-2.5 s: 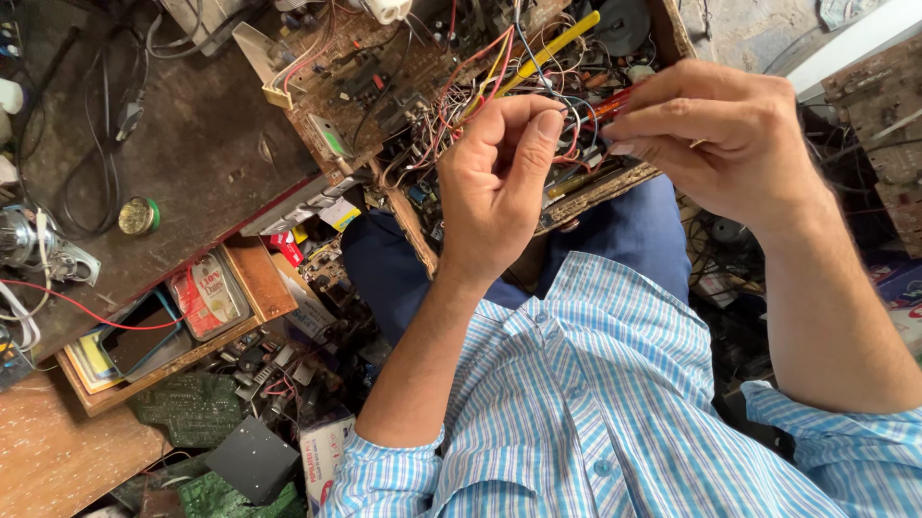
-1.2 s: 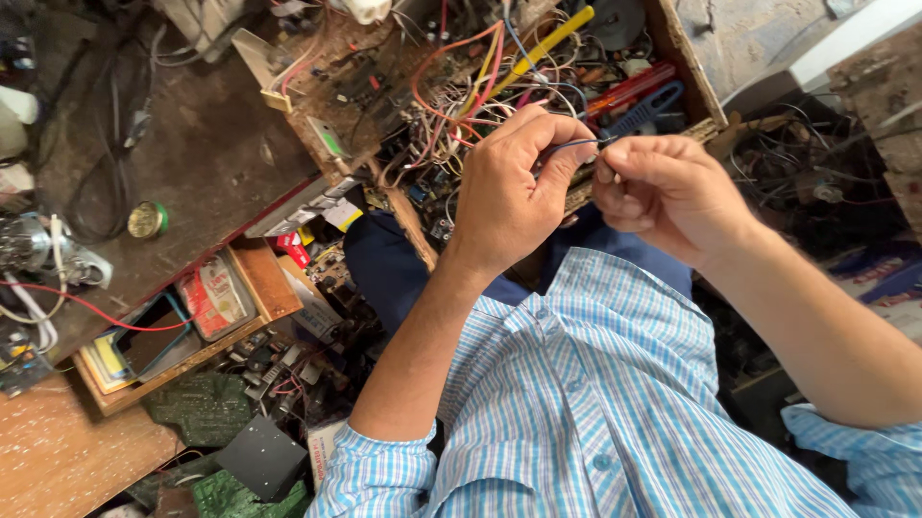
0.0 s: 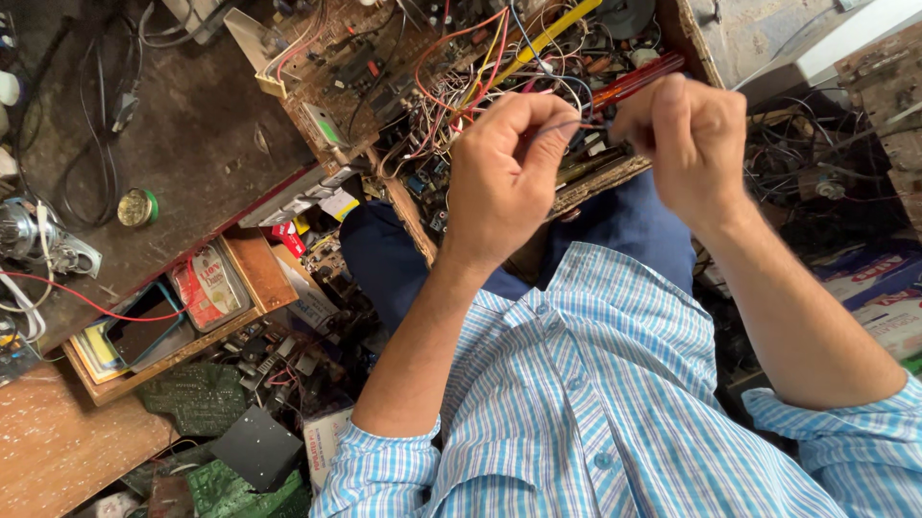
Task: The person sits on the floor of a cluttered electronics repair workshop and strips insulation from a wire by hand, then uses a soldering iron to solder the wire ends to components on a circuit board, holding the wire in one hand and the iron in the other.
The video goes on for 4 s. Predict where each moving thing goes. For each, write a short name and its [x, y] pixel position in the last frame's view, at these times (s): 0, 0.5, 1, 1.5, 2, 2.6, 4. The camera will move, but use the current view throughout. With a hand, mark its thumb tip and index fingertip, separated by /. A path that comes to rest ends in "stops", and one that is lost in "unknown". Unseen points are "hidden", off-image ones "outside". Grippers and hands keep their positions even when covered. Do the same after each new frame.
left hand: [570, 121]/[567, 120] [515, 109]/[518, 106] [603, 165]/[573, 105] [568, 137]/[568, 118] [560, 125]/[561, 110] [587, 138]/[595, 112] [585, 128]/[585, 117]
right hand: [642, 91]/[618, 122] [604, 159]/[598, 151] [658, 190]/[645, 167] [653, 125]/[703, 53] [641, 119]/[678, 93] [629, 132]/[628, 119] [607, 129]/[613, 121]

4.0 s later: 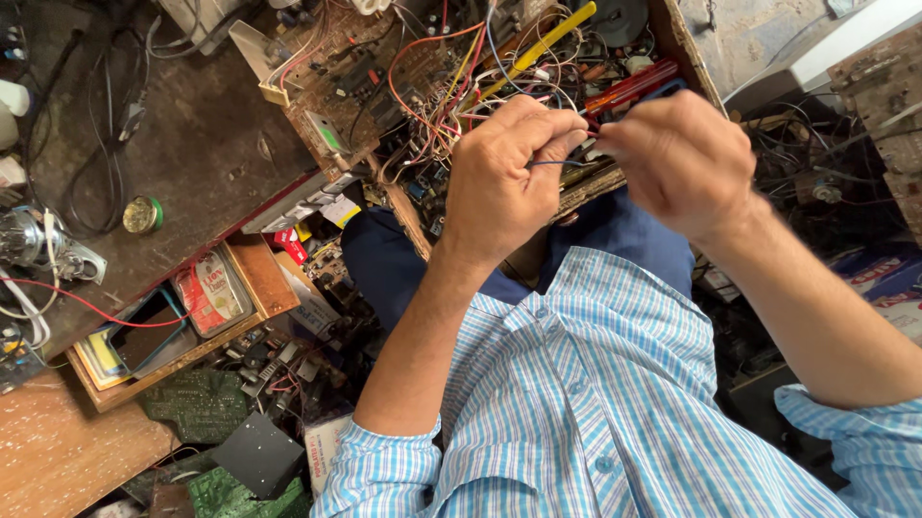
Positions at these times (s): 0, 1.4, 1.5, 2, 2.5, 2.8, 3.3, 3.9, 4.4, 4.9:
bunch of thin coloured wires: [555, 107] [534, 90] [536, 91] [544, 109] [550, 109] [548, 108] [542, 110] [546, 110] [538, 106] [529, 92]
left hand: [580, 132]/[581, 121] [553, 93]/[547, 87] [555, 97]/[548, 91] [590, 119]/[581, 87] [595, 125]/[603, 108] [579, 122]/[577, 120] [578, 128]/[576, 124] [578, 128]/[576, 121] [572, 122]/[574, 115] [567, 111]/[593, 107]
right hand: [602, 133]/[608, 125] [614, 128]/[637, 110] [603, 133]/[630, 113] [608, 122]/[616, 113] [615, 118]/[622, 112] [596, 146]/[599, 143] [599, 139]/[601, 135] [601, 139]/[608, 122] unknown

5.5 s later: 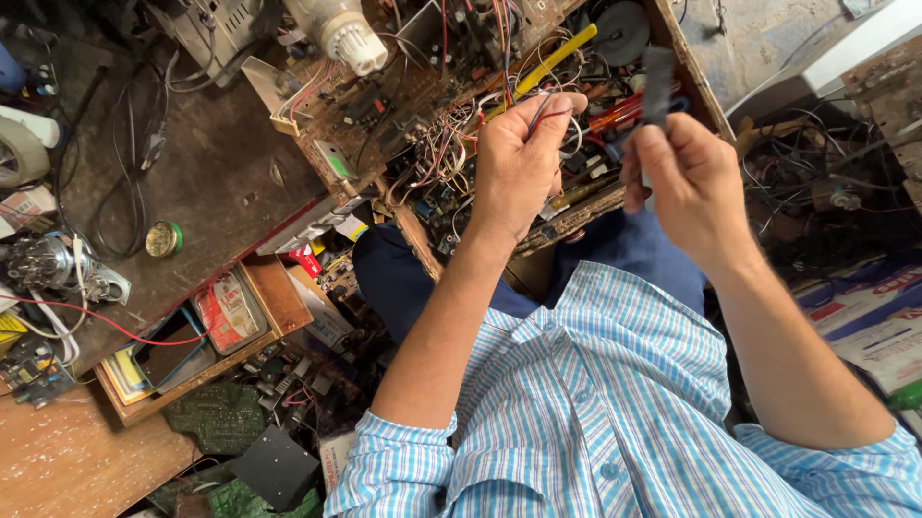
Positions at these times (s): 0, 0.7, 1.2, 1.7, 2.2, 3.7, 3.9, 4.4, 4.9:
bunch of thin coloured wires: [536, 104] [539, 116] [539, 120] [550, 131] [544, 121] [538, 118] [540, 126] [542, 127] [553, 129]
flat metal blade: [654, 115] [604, 116] [640, 103] [623, 111] [644, 132] [600, 142] [602, 155] [605, 147] [644, 151]
left hand: [563, 105]/[585, 105] [562, 113]/[576, 105] [566, 121]/[569, 106] [585, 140]/[595, 116] [572, 123]/[583, 104] [556, 122]/[578, 109] [563, 130]/[570, 108] [563, 134]/[575, 110] [561, 143]/[542, 79]
right hand: [642, 133]/[633, 149] [608, 120]/[605, 120] [634, 112]/[629, 105] [597, 120]/[603, 121] [649, 117]/[650, 116] [610, 116]/[620, 113] [609, 118]/[613, 113] [613, 108]/[623, 101] [646, 109]/[648, 110]

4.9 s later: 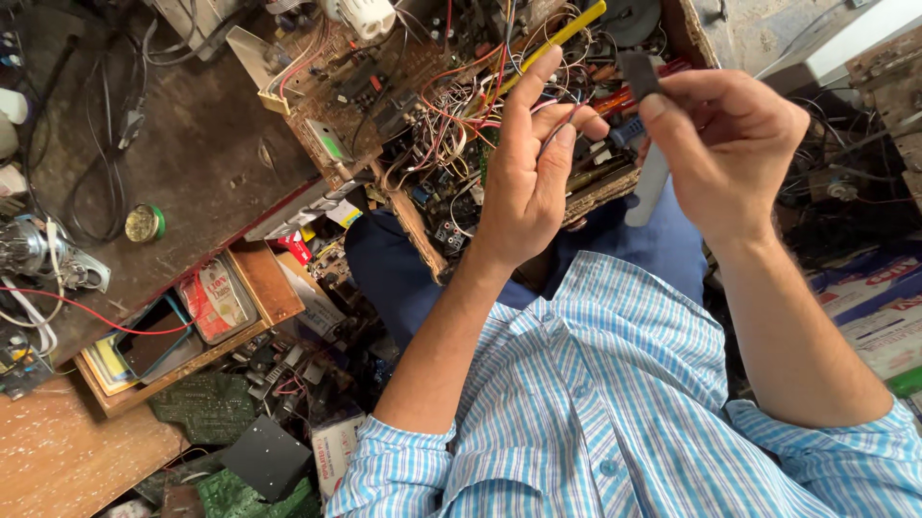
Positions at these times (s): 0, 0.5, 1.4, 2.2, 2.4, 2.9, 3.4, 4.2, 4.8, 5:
bunch of thin coloured wires: [559, 112] [565, 121] [566, 133] [572, 103] [561, 101] [661, 100] [636, 84] [625, 88] [637, 85] [639, 85]
flat metal blade: [651, 137] [655, 142] [668, 163] [776, 76] [792, 59] outside [842, 113] [751, 107] [721, 127] [720, 139]
left hand: [567, 127]/[548, 59] [566, 166]/[533, 75] [512, 125]/[503, 30] [713, 191]/[657, 35] [707, 135]/[662, 6] [749, 130]/[766, 88] [709, 88]/[729, 104] [693, 79]/[717, 75] [695, 96]/[685, 98] [694, 100]/[684, 99]
right hand: [655, 93]/[657, 95] [652, 111]/[654, 105] [622, 177]/[638, 158] [724, 72]/[726, 82] [733, 46]/[732, 66] outside [859, 77]/[859, 64] [756, 83]/[765, 84] [732, 97]/[706, 75] [714, 110]/[695, 114]

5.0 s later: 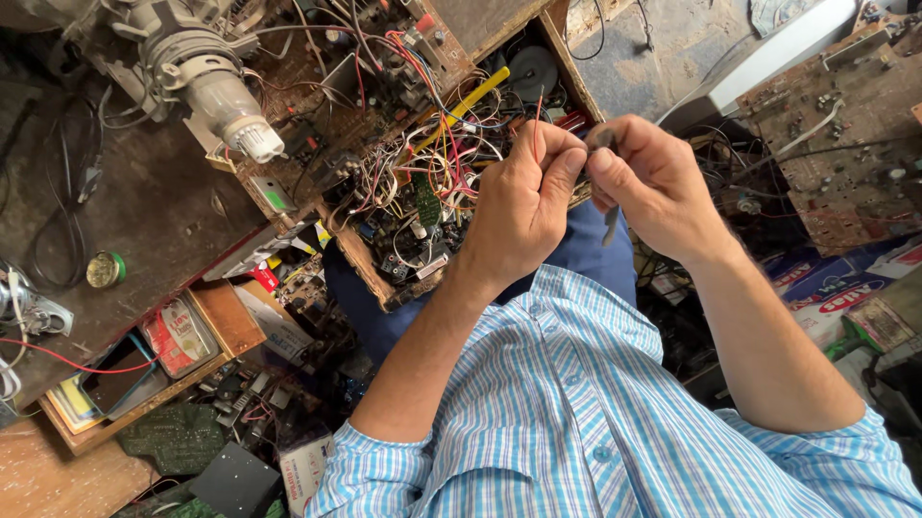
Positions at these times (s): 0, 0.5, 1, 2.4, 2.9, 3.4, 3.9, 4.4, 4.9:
bunch of thin coloured wires: [533, 141] [512, 134] [523, 139] [515, 159] [512, 160] [510, 160] [479, 148] [499, 155] [448, 170]
flat metal blade: [608, 180] [653, 189] [622, 133] [619, 189] [606, 179] [614, 193] [645, 189] [603, 180] [763, 184]
left hand: [576, 153]/[570, 151] [560, 130]/[556, 136] [571, 149]/[594, 127] [584, 155]/[606, 144] [576, 154]/[600, 145] [582, 159]/[579, 170] [542, 133]/[554, 141] [562, 145]/[580, 127] [389, 168]/[371, 125]
right hand: [599, 158]/[589, 158] [664, 156]/[644, 165] [621, 114]/[638, 100] [628, 156]/[636, 148] [625, 144]/[633, 133] [627, 153]/[607, 142] [642, 167]/[624, 155] [614, 138]/[618, 119] [725, 111]/[730, 91]

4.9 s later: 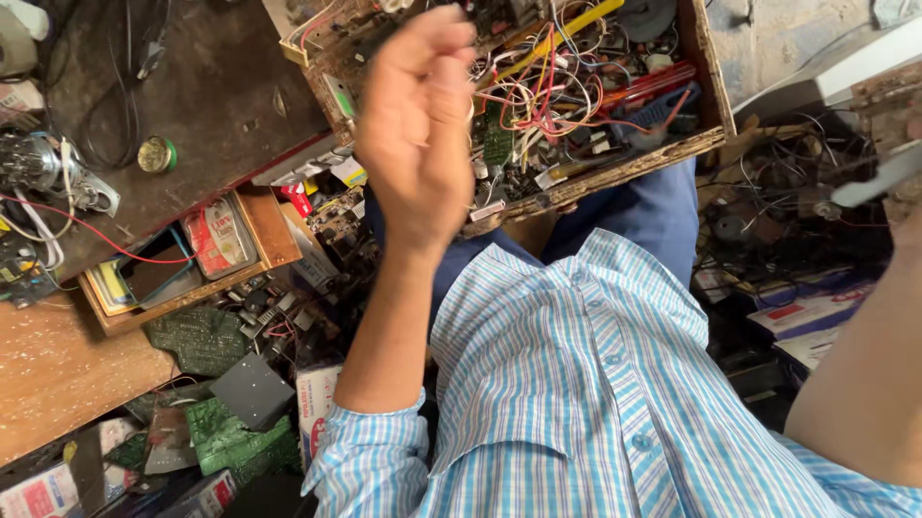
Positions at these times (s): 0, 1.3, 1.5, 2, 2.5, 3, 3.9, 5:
bunch of thin coloured wires: [540, 98] [648, 63] [679, 64] [802, 26] [701, 70] [699, 98] [609, 118] [594, 118]
flat metal blade: [882, 176] [708, 114] [784, 71] outside outside [901, 300] [845, 109] [830, 94]
left hand: [478, 83]/[466, 31] outside outside/[627, 3] [800, 50]/outside [890, 95]/[914, 73] [886, 159]/[881, 157] [731, 114]/[792, 78] [717, 98]/[767, 19]
right hand: [860, 86]/[875, 61] [675, 85]/[681, 38] [769, 9]/[761, 17] [897, 0]/[876, 6] [858, 256]/[906, 277] [891, 246]/[888, 245] [843, 91]/[858, 73] [849, 69]/[867, 54]

